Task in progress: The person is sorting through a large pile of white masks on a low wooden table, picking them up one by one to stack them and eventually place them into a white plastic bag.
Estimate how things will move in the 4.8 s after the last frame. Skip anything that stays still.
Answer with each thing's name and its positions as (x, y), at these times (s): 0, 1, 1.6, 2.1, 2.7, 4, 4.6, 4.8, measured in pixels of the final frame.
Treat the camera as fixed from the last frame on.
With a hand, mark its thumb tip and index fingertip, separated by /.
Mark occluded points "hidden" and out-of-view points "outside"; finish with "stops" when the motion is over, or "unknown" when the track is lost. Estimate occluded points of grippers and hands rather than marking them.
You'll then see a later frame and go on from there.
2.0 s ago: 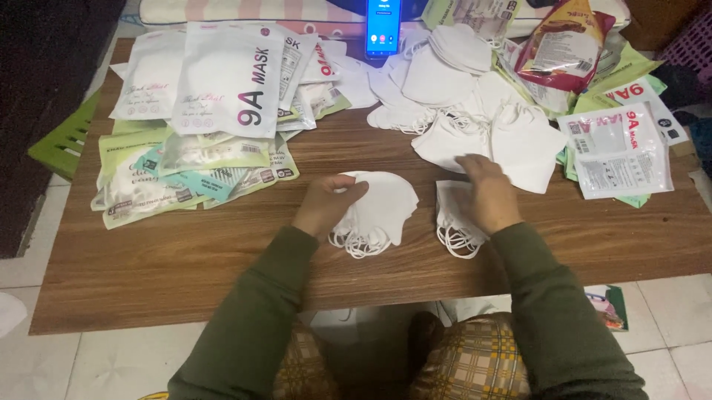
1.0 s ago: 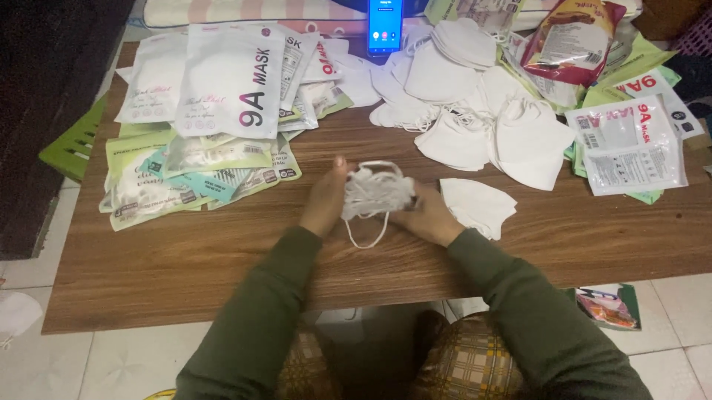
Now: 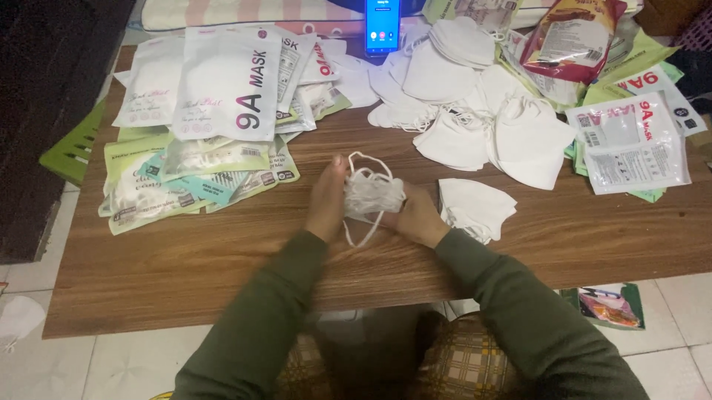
stack of white masks: (373, 197) (365, 210) (368, 196) (362, 191) (364, 194) (366, 198) stops
right hand: (372, 217)/(379, 195) (368, 216)/(370, 187) (413, 161)/(406, 142) (394, 187)/(394, 154) (397, 182)/(385, 172) (391, 185)/(385, 170) (402, 178)/(387, 166) (398, 182)/(386, 167)

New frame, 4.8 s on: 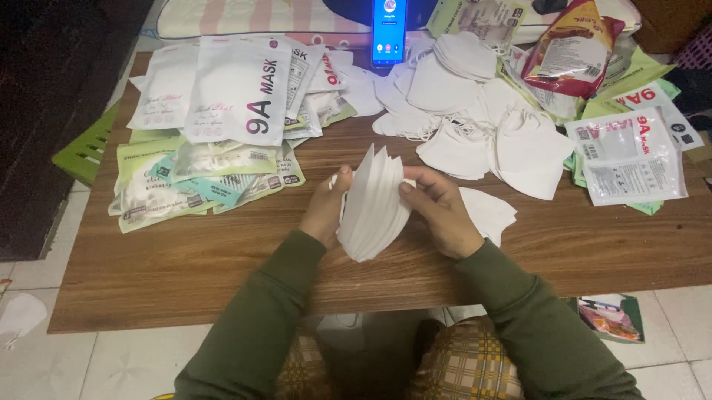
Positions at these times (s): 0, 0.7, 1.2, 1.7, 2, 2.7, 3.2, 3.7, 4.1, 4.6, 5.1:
stack of white masks: (373, 203) (373, 206) (373, 209) (375, 212) (374, 217) (378, 186) (378, 200) (383, 194) (357, 168) (360, 165) (358, 161)
white plastic bag with red 9A MASK print: (629, 157) (629, 157) (629, 157) (629, 157) (629, 157) (629, 157) (629, 157) (629, 157) (629, 157) (637, 150) (654, 143)
left hand: (345, 164)/(362, 175) (347, 165)/(359, 173) (344, 166)/(357, 173) (345, 163)/(362, 177) (355, 165)/(364, 186) (372, 207)/(349, 161) (363, 219)/(361, 179) (366, 216)/(364, 198) (358, 183)/(349, 178) (356, 179)/(351, 184) (357, 177)/(352, 182)
right hand: (404, 186)/(392, 171) (399, 191)/(394, 172) (400, 192)/(393, 177) (404, 186)/(395, 176) (414, 178)/(401, 163) (400, 204)/(402, 187) (386, 213)/(390, 189) (399, 207)/(402, 183) (569, 172)/(585, 170) (614, 186)/(601, 191) (629, 145)/(630, 143)

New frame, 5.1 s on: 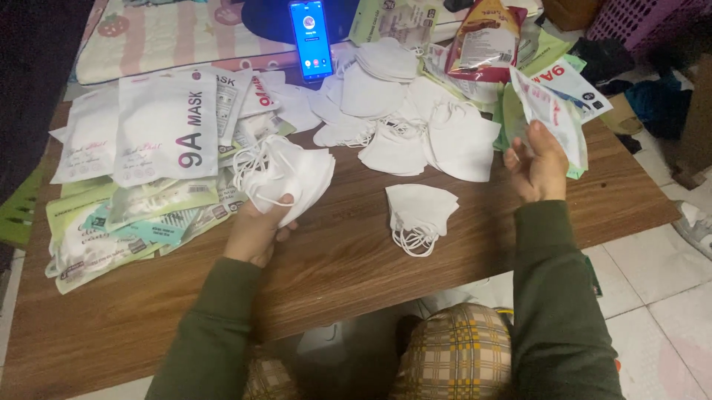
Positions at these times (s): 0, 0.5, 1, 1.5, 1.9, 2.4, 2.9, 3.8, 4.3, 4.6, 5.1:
stack of white masks: (289, 178) (258, 163) (330, 187) (376, 173) (377, 173) (378, 172) (376, 172) (331, 227) (333, 234) (318, 238) (333, 240)
white plastic bag with red 9A MASK print: (550, 120) (334, 167) (264, 196) (282, 194) (287, 258) (287, 261) (276, 254) (289, 258) (278, 267) (267, 256) (282, 263)
left hand: (290, 194)/(288, 200) (263, 178)/(262, 191) (330, 224)/(329, 217) (313, 242)/(308, 210) (296, 248)/(289, 245) (320, 295)/(321, 267) (325, 267)/(327, 268) (324, 219)/(321, 220) (307, 247)/(304, 237) (303, 228)/(298, 224) (315, 240)/(310, 231)
right hand: (534, 124)/(537, 122) (305, 244)/(296, 223) (328, 196)/(340, 178) (367, 178)/(388, 166) (370, 173)/(392, 163) (369, 174)/(392, 162) (367, 175)/(389, 159) (327, 228)/(337, 219) (333, 233)/(334, 221) (314, 246)/(320, 231) (340, 239)/(337, 219)

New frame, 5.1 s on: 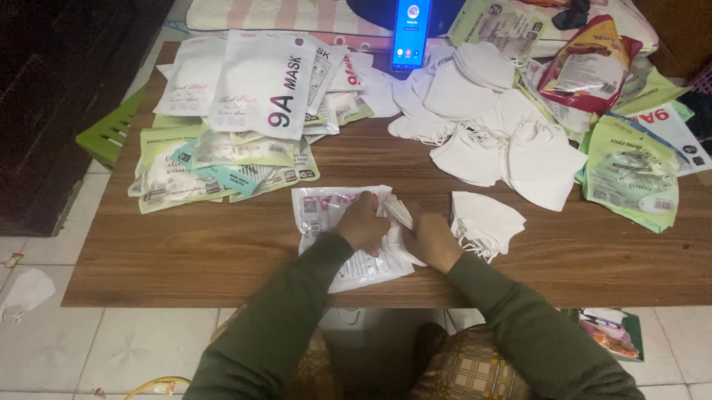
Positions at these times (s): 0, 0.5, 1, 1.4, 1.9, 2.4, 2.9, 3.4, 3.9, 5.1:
stack of white masks: (398, 228) (406, 229) (384, 224) (394, 225) (379, 223) (398, 222) (385, 233) (381, 216) (379, 213) hidden
white plastic bag with red 9A MASK print: (350, 238) (334, 223) (343, 237) (344, 237) (341, 230) (342, 235) (344, 230) (373, 211) (384, 220) (140, 209)
left hand: (384, 224)/(377, 214) (373, 215)/(366, 205) (391, 227)/(387, 209) (389, 234)/(383, 229) (365, 202)/(364, 193) (385, 213)/(379, 195) (381, 201)/(381, 173) (442, 251)/(448, 232) (378, 186)/(327, 151) (168, 234)/(157, 211)
right hand: (407, 229)/(406, 209) (413, 224)/(417, 215) (392, 221)/(384, 211) (395, 220)/(398, 214) (386, 237)/(386, 212) (387, 220)/(392, 214) (384, 233)/(377, 226) (388, 221)/(385, 220) (434, 220)/(426, 223) (443, 163)/(422, 169)

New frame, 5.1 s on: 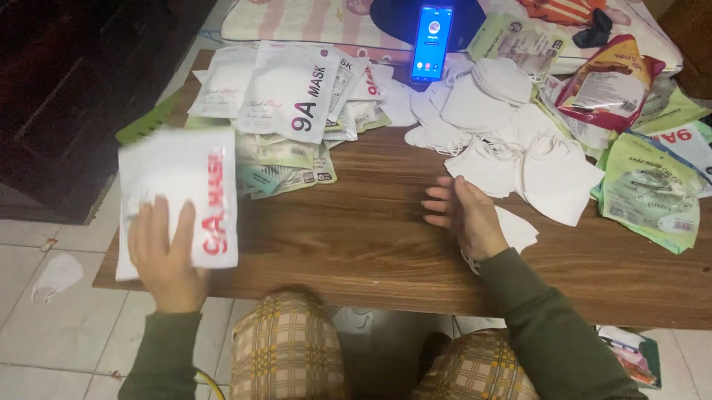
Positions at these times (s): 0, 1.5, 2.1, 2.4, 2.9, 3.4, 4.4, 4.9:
white plastic bag with red 9A MASK print: (178, 202) (201, 246) stops
white folded mask: hidden (473, 227) (473, 227) (473, 227) (472, 228) (455, 229) (403, 205) (396, 197)
left hand: (200, 227)/(194, 204) (422, 239)/(423, 221) (417, 234)/(417, 219) (417, 234)/(419, 220) (416, 228)/(415, 218) (438, 212)/(426, 201) (389, 187)/(400, 190) (387, 183)/(396, 184)
right hand: (462, 174)/(440, 179) (474, 238)/(492, 206) (471, 235)/(488, 209) (471, 237)/(489, 213) (476, 233)/(489, 211) (460, 223)/(467, 217) (474, 232)/(487, 211) (489, 215)/(489, 201)

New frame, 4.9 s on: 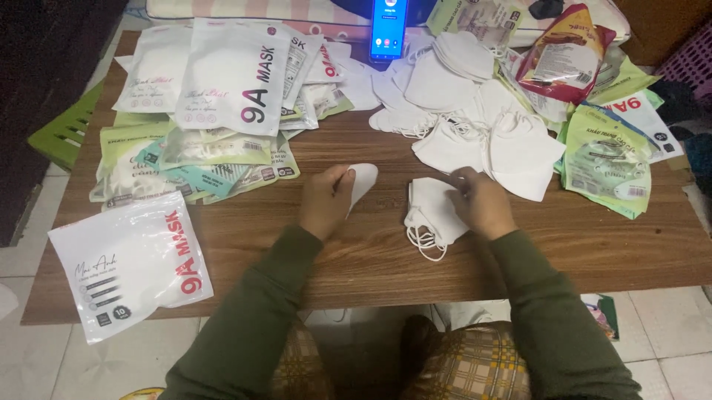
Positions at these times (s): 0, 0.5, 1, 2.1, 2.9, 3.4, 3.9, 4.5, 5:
white folded mask: (358, 184) (374, 181) (376, 209) (368, 215) (382, 217) (363, 193) (364, 193) (366, 195) hidden
white folded mask: (439, 208) (435, 213) (400, 222) (400, 234) (393, 231) (366, 195) (367, 196) (369, 198) hidden
white folded mask: hidden hidden hidden hidden hidden (438, 207) (438, 207) (417, 209) (393, 217)
left hand: (347, 171)/(357, 171) (363, 175)/(372, 168) (373, 184)/(386, 185) (359, 208)/(371, 199) (381, 203)/(387, 202) (348, 173)/(354, 161) (347, 173)/(356, 168) (355, 178)/(364, 174) (367, 184)/(377, 188)
right hand: (454, 195)/(454, 180) (426, 204)/(428, 198) (416, 207)/(417, 202) (412, 215)/(411, 216) (405, 211)/(405, 209) (465, 203)/(462, 193) (441, 214)/(453, 181) (433, 189)/(433, 180) (409, 197)/(411, 196)

